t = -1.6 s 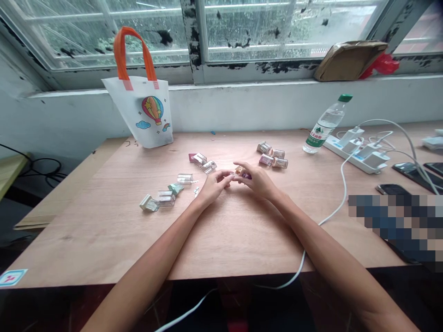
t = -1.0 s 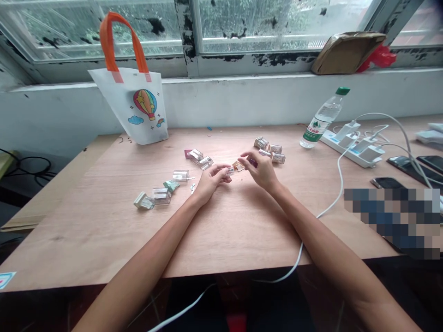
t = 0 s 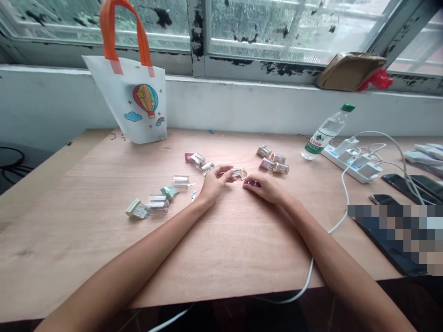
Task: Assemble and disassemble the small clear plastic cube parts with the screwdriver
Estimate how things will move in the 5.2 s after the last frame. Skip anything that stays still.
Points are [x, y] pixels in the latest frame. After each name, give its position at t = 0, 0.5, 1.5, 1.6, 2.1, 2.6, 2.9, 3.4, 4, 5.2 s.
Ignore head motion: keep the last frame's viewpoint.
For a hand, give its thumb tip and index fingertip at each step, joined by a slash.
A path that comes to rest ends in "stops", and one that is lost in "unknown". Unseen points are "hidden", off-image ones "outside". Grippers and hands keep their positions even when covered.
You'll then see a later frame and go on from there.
small purple-handled screwdriver: [253, 184] [257, 181] [261, 181] [259, 181] [258, 177] [256, 177] [254, 176] [255, 176] [263, 165] [262, 172]
small silver sharpener insert: [235, 173] [235, 171] [236, 172] [235, 172] [239, 174] [239, 175] [239, 175] [240, 176] [238, 175] [243, 184]
left hand: [235, 170]/[233, 167] [234, 170]/[232, 167] [234, 172]/[234, 168] [234, 172]/[234, 168] [240, 178]/[237, 171] [242, 181]/[238, 175] [242, 181]/[239, 175] [242, 181]/[240, 176] [238, 176]/[239, 167] [246, 189]/[248, 181]
right hand: [244, 186]/[243, 187] [248, 183]/[247, 185] [250, 187]/[249, 184] [249, 185]/[248, 185] [248, 179]/[248, 182] [244, 177]/[242, 178] [244, 176]/[241, 178] [242, 176]/[241, 177] [257, 165]/[254, 162] [277, 158]/[270, 159]

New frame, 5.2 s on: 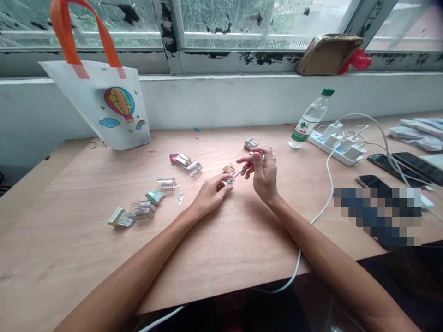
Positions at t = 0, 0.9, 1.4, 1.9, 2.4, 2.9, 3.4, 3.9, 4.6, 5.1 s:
right hand: [257, 153]/[252, 154] [259, 152]/[254, 155] [261, 153]/[256, 156] [260, 155]/[255, 155] [245, 161]/[243, 156] [242, 163]/[243, 151] [245, 162]/[238, 157] [241, 166]/[233, 158] [244, 167]/[234, 154] [240, 165]/[235, 159]

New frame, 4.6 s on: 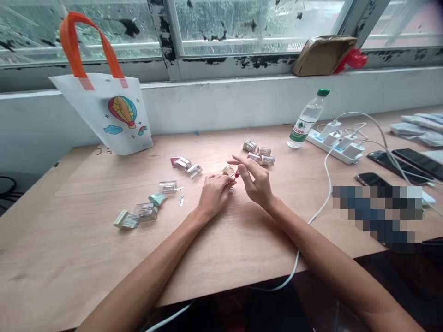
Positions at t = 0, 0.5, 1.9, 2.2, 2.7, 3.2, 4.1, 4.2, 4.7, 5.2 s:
left hand: [234, 184]/[236, 186] [235, 184]/[234, 184] [232, 184]/[239, 189] [232, 185]/[238, 189] [234, 186]/[233, 188] [232, 185]/[233, 189] [230, 187]/[233, 181] [229, 187]/[231, 175] [231, 196]/[232, 179] [231, 196]/[232, 183]

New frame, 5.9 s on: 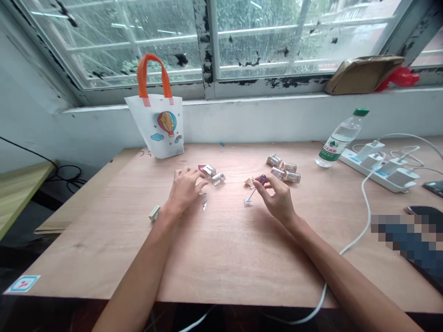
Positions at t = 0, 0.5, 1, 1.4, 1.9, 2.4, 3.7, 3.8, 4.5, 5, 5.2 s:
small purple-handled screwdriver: [257, 184] [258, 185] [258, 185] [257, 185] [257, 185] [260, 183] [264, 186] [269, 182] [263, 187] [268, 180] [271, 180]
small silver sharpener insert: [248, 201] [248, 201] [248, 201] [248, 201] [248, 201] [248, 201] [248, 201] [248, 201] [244, 188] [245, 191] [249, 198]
left hand: [211, 182]/[210, 183] [200, 184]/[203, 186] [207, 193]/[209, 195] [207, 195]/[209, 195] [206, 196]/[205, 195] [205, 192]/[205, 192] [251, 190]/[248, 185] [253, 197]/[250, 185] [250, 195]/[242, 186] [251, 197]/[245, 190] [253, 204]/[248, 195]
right hand: [255, 184]/[255, 185] [255, 185]/[255, 187] [256, 184]/[255, 186] [255, 184]/[255, 186] [255, 184]/[254, 186] [257, 181]/[256, 184] [253, 183]/[251, 185] [255, 180]/[253, 182] [251, 188]/[259, 196] [257, 180]/[256, 182] [264, 178]/[261, 177]

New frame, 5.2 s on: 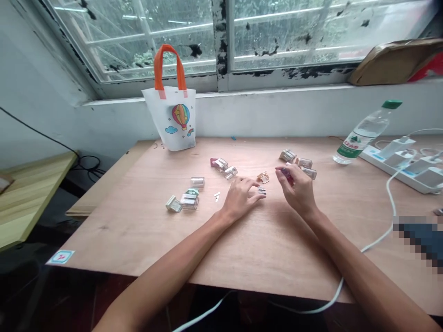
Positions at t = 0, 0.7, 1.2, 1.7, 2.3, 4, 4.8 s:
small purple-handled screwdriver: [287, 174] [288, 176] [280, 177] [278, 177] [280, 181] hidden hidden
clear plastic sharpener case: [189, 201] [189, 201] [200, 193] [210, 186] [209, 181] stops
mint green sharpener lid: [192, 192] [192, 192] [196, 186] [200, 180] stops
left hand: [266, 197]/[262, 189] [257, 209]/[254, 191] [204, 209]/[210, 201] [212, 183]/[215, 170] [140, 161]/[135, 159] unknown
right hand: [279, 172]/[276, 171] [283, 178]/[285, 176] [278, 179]/[280, 178] [277, 178]/[277, 179] [278, 177]/[281, 182] [267, 152]/[263, 155] unknown

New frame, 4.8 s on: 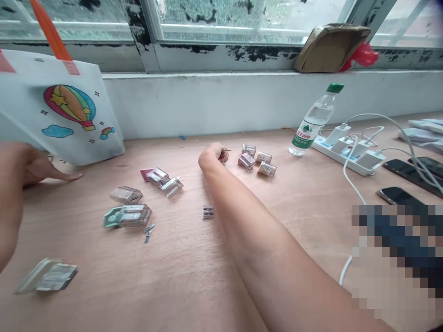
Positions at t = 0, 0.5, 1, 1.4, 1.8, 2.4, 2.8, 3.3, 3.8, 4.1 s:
small purple-handled screwdriver: hidden [233, 155] [219, 179] [247, 188] [245, 186] [227, 213] [224, 215] [238, 197] stops
small silver sharpener insert: [208, 212] [208, 212] [208, 212] [208, 212] [208, 212] [207, 211] [211, 211] [223, 191] stops

